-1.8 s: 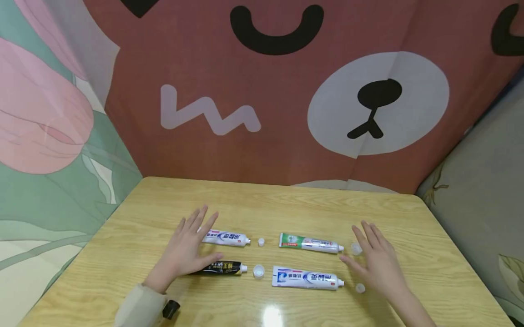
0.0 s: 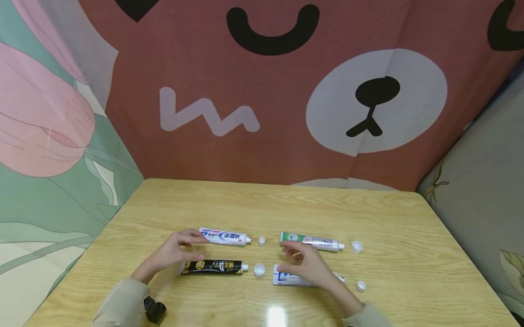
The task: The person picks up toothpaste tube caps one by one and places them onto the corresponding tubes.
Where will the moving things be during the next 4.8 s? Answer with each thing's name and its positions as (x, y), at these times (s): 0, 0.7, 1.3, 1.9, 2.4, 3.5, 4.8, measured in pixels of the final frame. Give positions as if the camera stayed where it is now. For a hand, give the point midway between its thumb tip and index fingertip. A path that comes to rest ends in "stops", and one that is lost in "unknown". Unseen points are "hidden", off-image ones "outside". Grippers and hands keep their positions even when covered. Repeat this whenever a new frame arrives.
left hand: (208, 250) (208, 255) (211, 263) (212, 267) (212, 271) (212, 262) (217, 264)
right hand: (281, 257) (265, 264) (261, 270) (260, 274) (260, 273) (261, 266) (253, 263)

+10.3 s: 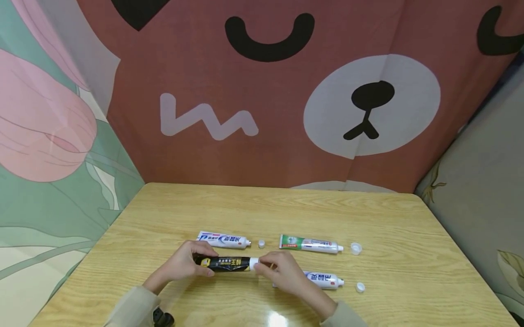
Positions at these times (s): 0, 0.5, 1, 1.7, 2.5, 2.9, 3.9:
left hand: (219, 267) (218, 267) (217, 265) (218, 265) (218, 267) (218, 270) (214, 252)
right hand: (257, 269) (257, 265) (256, 264) (254, 264) (255, 267) (254, 272) (261, 257)

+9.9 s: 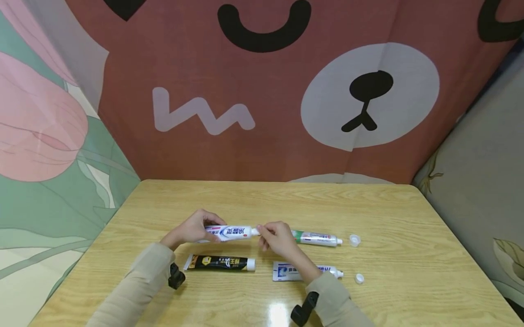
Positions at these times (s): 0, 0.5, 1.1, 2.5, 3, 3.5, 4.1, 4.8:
white and blue toothpaste tube: (227, 233) (227, 231) (228, 231) (229, 238) (230, 238) (230, 243) stops
left hand: (225, 235) (226, 233) (227, 233) (228, 238) (227, 233) (229, 229) (239, 234) (269, 246)
right hand: (258, 232) (260, 233) (259, 232) (257, 242) (262, 237) (268, 235) (285, 243) (320, 250)

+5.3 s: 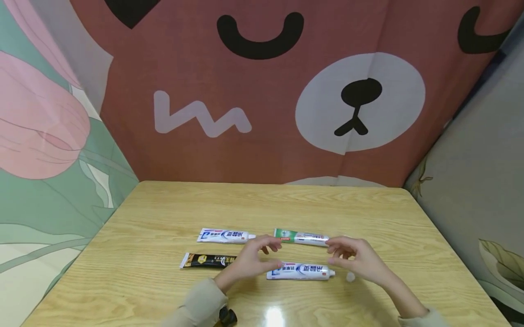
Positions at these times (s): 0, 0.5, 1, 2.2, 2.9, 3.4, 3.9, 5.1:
left hand: (286, 255) (298, 259) (307, 264) (307, 274) (307, 275) (310, 275) (311, 269) (313, 272)
right hand: (329, 253) (344, 258) (354, 266) (353, 281) (353, 280) (354, 279) (354, 272) (348, 271)

